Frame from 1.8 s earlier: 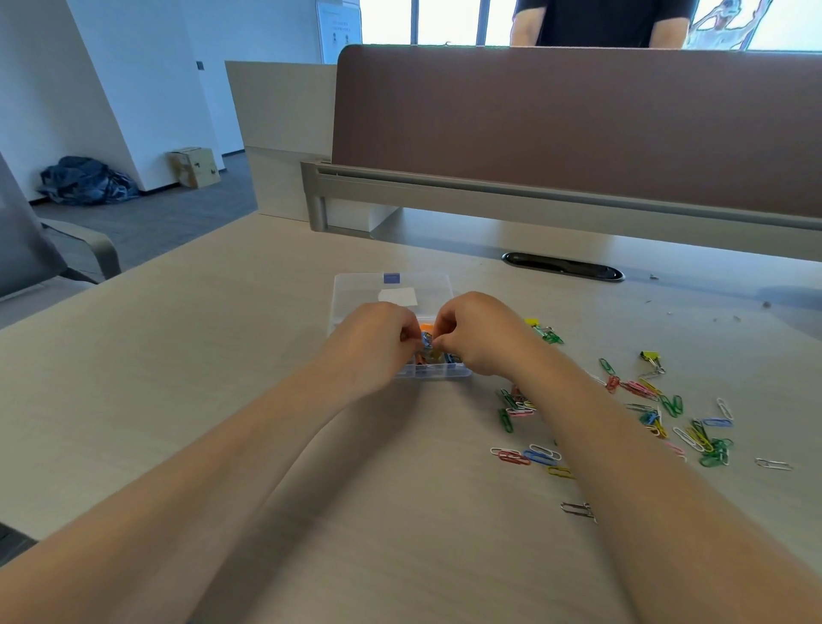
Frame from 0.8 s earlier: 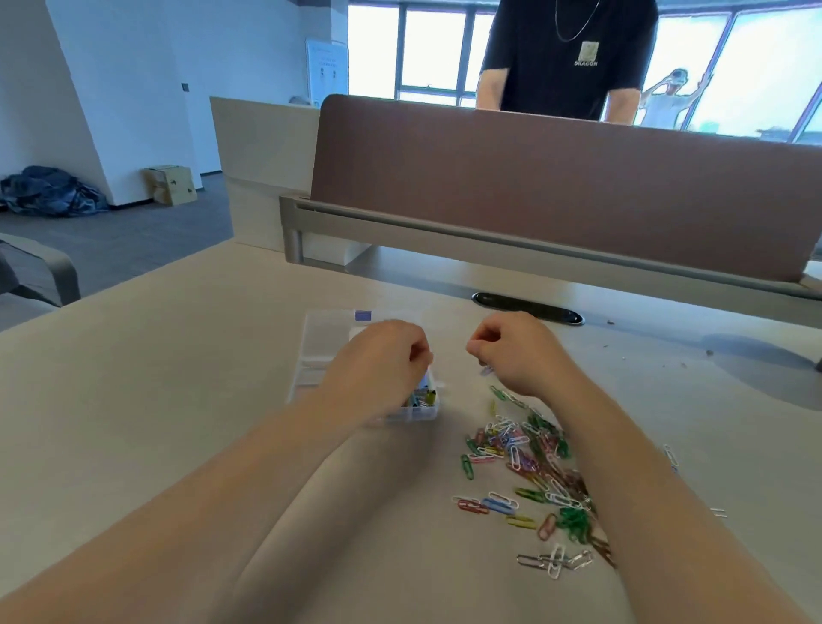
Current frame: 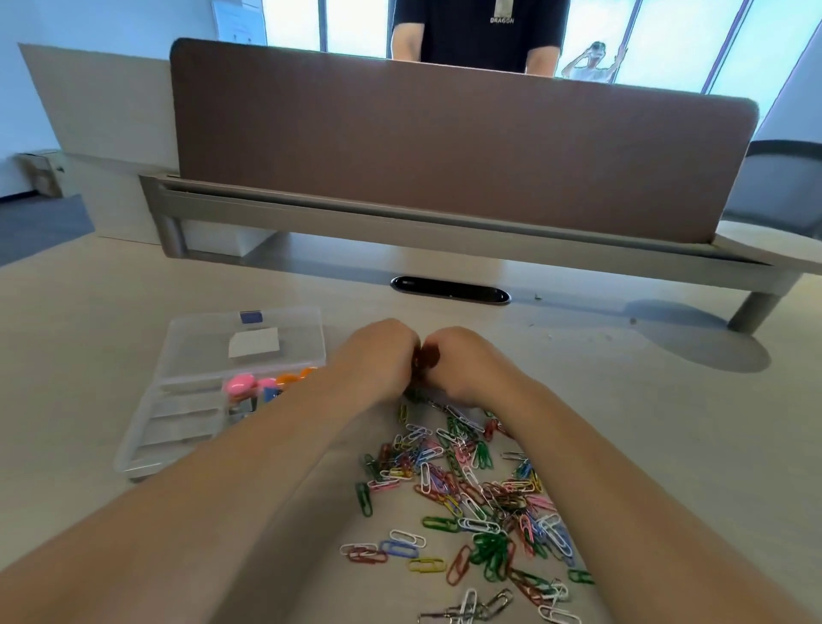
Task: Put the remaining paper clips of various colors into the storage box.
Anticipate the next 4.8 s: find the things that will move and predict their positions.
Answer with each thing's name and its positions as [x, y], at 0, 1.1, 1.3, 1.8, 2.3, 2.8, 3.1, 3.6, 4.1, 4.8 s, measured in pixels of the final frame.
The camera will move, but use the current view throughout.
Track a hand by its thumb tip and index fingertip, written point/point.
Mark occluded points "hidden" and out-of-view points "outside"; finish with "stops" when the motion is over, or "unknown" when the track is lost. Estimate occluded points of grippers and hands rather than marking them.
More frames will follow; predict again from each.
yellow binder clip: hidden [503, 398] [497, 398] [486, 402] [286, 394] hidden hidden hidden hidden hidden
yellow binder clip: hidden [541, 398] [535, 396] [526, 392] [300, 399] [204, 377] [216, 384] [217, 389] stops
green binder clip: hidden hidden hidden [535, 358] [337, 349] hidden hidden hidden hidden hidden
left hand: [402, 360]/[415, 354] [503, 396]/[507, 384] [501, 398]/[504, 386] [487, 402]/[493, 383] [284, 387]/[290, 375] [206, 409]/[202, 406] [215, 414]/[219, 411] [223, 426]/[226, 425] [219, 420]/[230, 424] [219, 426]/[222, 435]
right hand: [426, 376]/[431, 382] [534, 385]/[538, 379] [535, 390]/[532, 386] [512, 371]/[513, 361] [325, 364]/[327, 359] [248, 360]/[231, 364] [259, 364]/[234, 369] [253, 374]/[235, 374] [254, 371]/[231, 368] [256, 369]/[231, 368]

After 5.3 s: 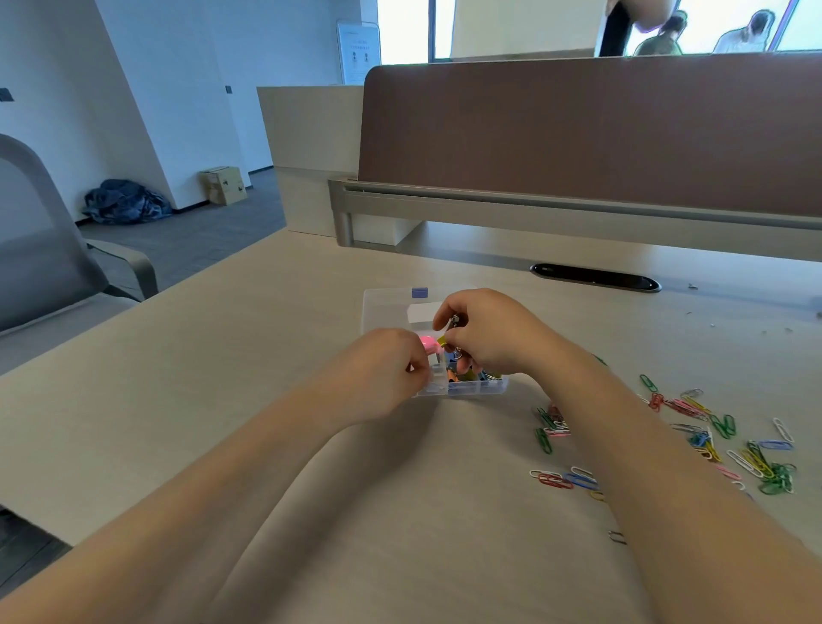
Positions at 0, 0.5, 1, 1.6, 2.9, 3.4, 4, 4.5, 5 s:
yellow binder clip: [443, 340] [443, 337] [434, 347] [425, 356] hidden hidden hidden hidden hidden
green binder clip: hidden hidden hidden [441, 336] hidden [445, 355] [437, 365] [438, 375] hidden
left hand: [421, 368]/[414, 387] [425, 372]/[421, 386] [426, 347]/[422, 339] [432, 360]/[429, 355] [426, 369]/[429, 374] [422, 371]/[429, 376] [411, 346]/[419, 353] [425, 360]/[424, 366] [447, 340]/[446, 353]
right hand: [452, 332]/[434, 328] [444, 339]/[437, 329] [443, 338]/[429, 334] [433, 348]/[433, 342] [447, 334]/[440, 338] [448, 344]/[443, 352] [441, 354]/[437, 360] [444, 360]/[437, 362] [463, 321]/[462, 325]

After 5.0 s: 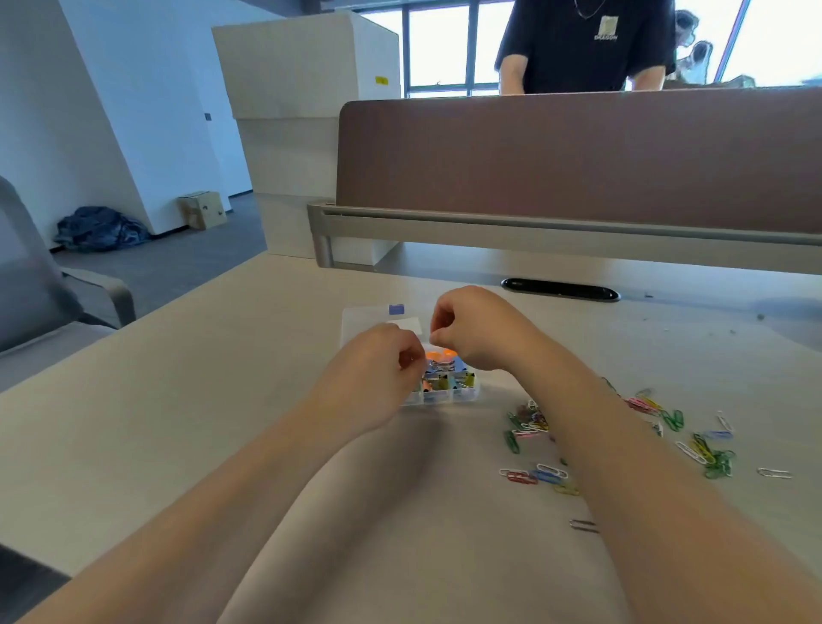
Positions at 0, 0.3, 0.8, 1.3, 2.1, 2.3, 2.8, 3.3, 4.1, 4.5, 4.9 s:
pile of colored paper clips: [629, 440] [629, 440] [644, 478] [641, 471] [641, 474] [632, 465] [634, 472] [639, 470] [624, 484] [615, 485] [611, 482]
left hand: [418, 351]/[418, 363] [516, 385]/[512, 384] [597, 489]/[573, 456] [620, 420]/[604, 402] [629, 455]/[604, 408] [632, 517]/[579, 429] [606, 438]/[595, 444] [626, 410]/[613, 401] [599, 444]/[595, 429] [587, 440]/[596, 429] [587, 450]/[600, 428]
right hand: [434, 333]/[432, 337] [544, 367]/[545, 369] [698, 535]/[687, 493] [704, 433]/[685, 417] [655, 454]/[655, 414] [630, 502]/[632, 424] [641, 454]/[627, 437] [655, 428]/[653, 423] [626, 450]/[617, 445] [611, 485]/[625, 476] [624, 481]/[644, 490]

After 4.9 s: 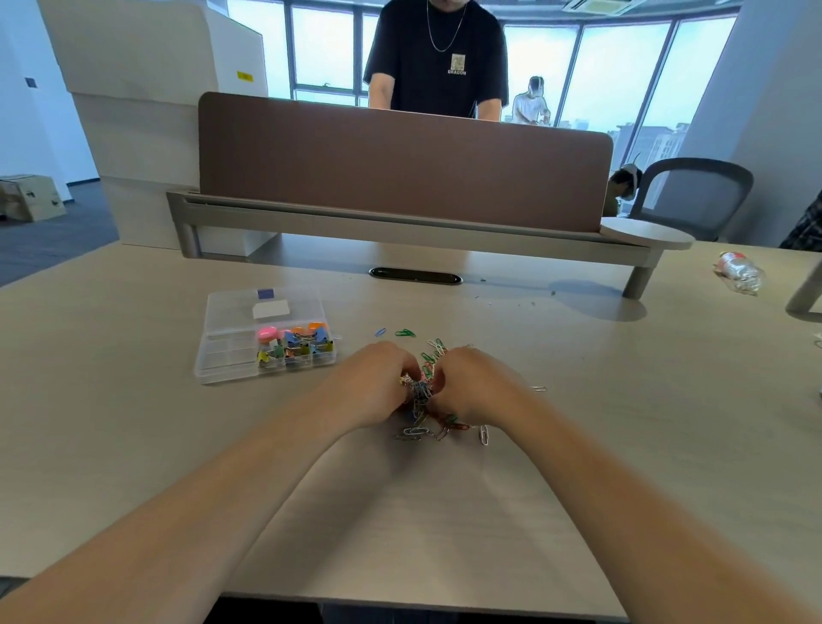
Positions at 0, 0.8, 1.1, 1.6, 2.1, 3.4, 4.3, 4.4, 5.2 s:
pile of colored paper clips: [428, 405] [437, 408] [440, 404] [438, 380] stops
small bunch of paper clips: hidden hidden hidden [410, 364] [331, 347] [228, 353] [226, 352] [226, 353] [220, 361]
left hand: [410, 383]/[422, 368] [421, 384]/[422, 382] [423, 374]/[424, 372] [410, 359]/[410, 360] [335, 339]/[336, 341] [233, 345]/[241, 348] [230, 347]/[235, 345] [231, 342]/[235, 339] [225, 346]/[234, 341]
right hand: [436, 402]/[448, 406] [447, 386]/[452, 387] [444, 376]/[449, 379] [428, 362]/[435, 363] [357, 331]/[361, 331] [262, 334]/[259, 331] [246, 330]/[242, 333] stops

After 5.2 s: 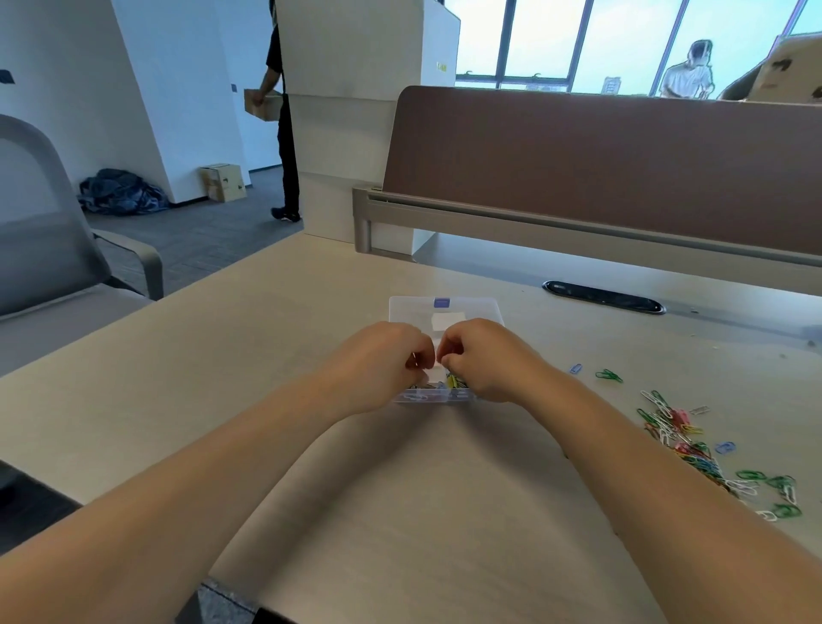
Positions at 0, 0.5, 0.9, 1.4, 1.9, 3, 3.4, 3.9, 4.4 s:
pile of colored paper clips: [694, 449] [694, 449] [694, 449] [688, 476] [684, 486] [715, 498] [693, 474] stops
bunch of colored paper clips: hidden hidden hidden hidden hidden [748, 462] [704, 463] [510, 361] [421, 351]
left hand: [424, 369]/[431, 363] [436, 341]/[441, 352] [635, 454]/[622, 430] [676, 525]/[616, 473] [683, 522]/[655, 447] [700, 440]/[682, 438] [662, 445]/[652, 441] [477, 353]/[471, 358] [406, 356]/[408, 358]
right hand: [448, 354]/[435, 360] [465, 359]/[457, 363] [636, 422]/[628, 426] [701, 533]/[735, 492] [696, 523]/[679, 450] [729, 461]/[717, 448] [690, 452]/[681, 441] [511, 360]/[508, 358] [434, 351]/[430, 353]

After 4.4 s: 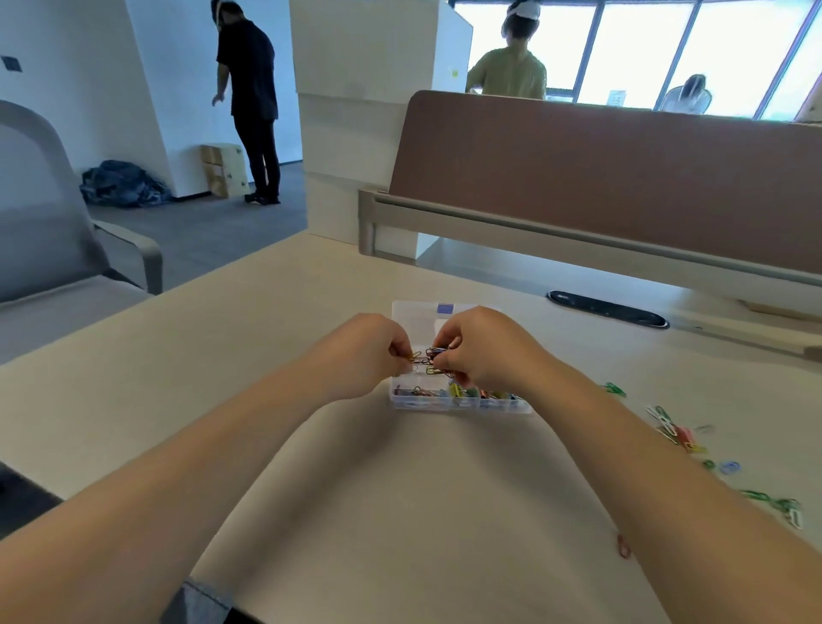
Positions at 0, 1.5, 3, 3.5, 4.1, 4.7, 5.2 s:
pile of colored paper clips: [694, 453] [694, 453] [694, 453] [694, 453] [711, 497] [719, 509] [716, 519]
bunch of colored paper clips: [425, 358] [410, 385] [434, 396] stops
bunch of colored paper clips: hidden hidden hidden hidden [701, 470] [710, 461] [715, 454]
left hand: [409, 362]/[410, 363] [400, 364]/[408, 371] [425, 373]/[431, 381] [654, 473]/[643, 437] [703, 513]/[673, 467] [692, 457]/[694, 460] [708, 447]/[698, 440]
right hand: [437, 357]/[433, 359] [418, 381]/[415, 370] [459, 379]/[449, 377] [656, 451]/[642, 437] [715, 516]/[687, 449] [727, 474]/[707, 461] [743, 465]/[738, 464]

